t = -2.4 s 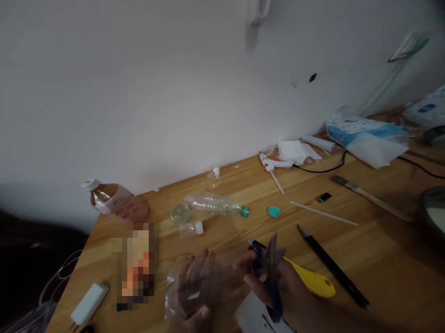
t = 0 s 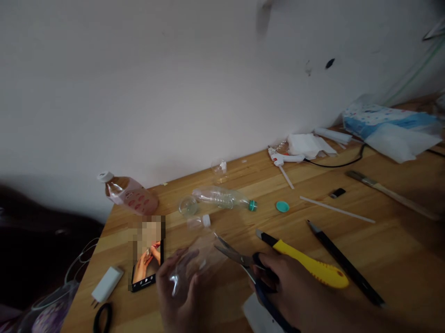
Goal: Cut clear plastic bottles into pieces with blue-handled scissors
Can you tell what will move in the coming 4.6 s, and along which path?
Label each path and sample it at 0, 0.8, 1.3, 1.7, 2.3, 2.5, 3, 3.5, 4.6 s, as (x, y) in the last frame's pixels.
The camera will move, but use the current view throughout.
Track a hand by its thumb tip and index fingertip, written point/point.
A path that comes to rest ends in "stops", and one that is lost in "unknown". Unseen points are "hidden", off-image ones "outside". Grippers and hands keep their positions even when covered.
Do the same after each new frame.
left hand: (193, 266)/(178, 260) (193, 266)/(179, 259) (193, 266)/(178, 260) (193, 267)/(178, 260) (192, 267)/(177, 260) (197, 270)/(180, 262) (200, 275)/(179, 268) (202, 278)/(182, 271) (205, 276)/(183, 266)
right hand: (261, 286)/(258, 285) (262, 284)/(256, 284) (260, 278)/(258, 284) (258, 276)/(260, 285) (250, 277)/(263, 286) (252, 281)/(262, 285) (254, 282)/(263, 284) (253, 286)/(263, 287) (253, 279)/(266, 292)

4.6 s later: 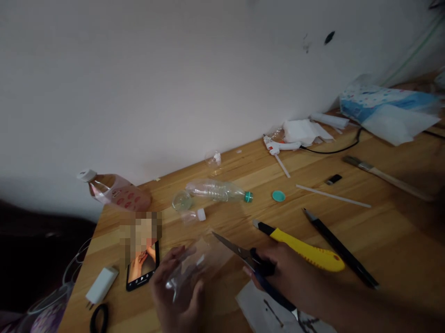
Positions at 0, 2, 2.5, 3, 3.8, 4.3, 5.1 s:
clear cut plastic bottle body: (196, 264) (186, 268) (184, 263) (189, 263) stops
left hand: (199, 273)/(176, 266) (167, 271)/(158, 252) (164, 273)/(161, 260) (185, 270)/(167, 261) (188, 266)/(170, 261) (189, 265)/(170, 261) (185, 267)/(168, 262)
right hand: (249, 272)/(262, 283) (260, 281)/(259, 286) (262, 287)/(257, 279) (261, 281)/(258, 279) (261, 280)/(256, 280) (259, 276)/(254, 279) (259, 270)/(262, 282)

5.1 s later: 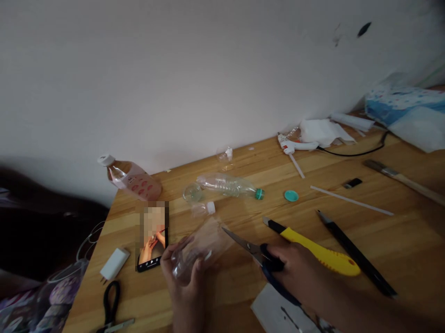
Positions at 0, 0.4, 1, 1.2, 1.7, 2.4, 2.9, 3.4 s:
blue-handled scissors: (259, 255) (259, 253) (255, 259) (256, 259) (262, 256) (259, 259) (273, 248) (260, 253)
left hand: (196, 253)/(178, 248) (191, 254)/(176, 247) (188, 257)/(171, 249) (189, 258)/(171, 249) (200, 254)/(175, 245) (203, 255)/(181, 245) (200, 257)/(176, 245) (200, 263)/(183, 252)
right hand: (267, 265)/(269, 276) (255, 260)/(265, 273) (261, 280)/(270, 282) (262, 277)/(269, 281) (268, 277)/(278, 280) (261, 275)/(270, 284) (258, 259)/(268, 264) (259, 278)/(273, 278)

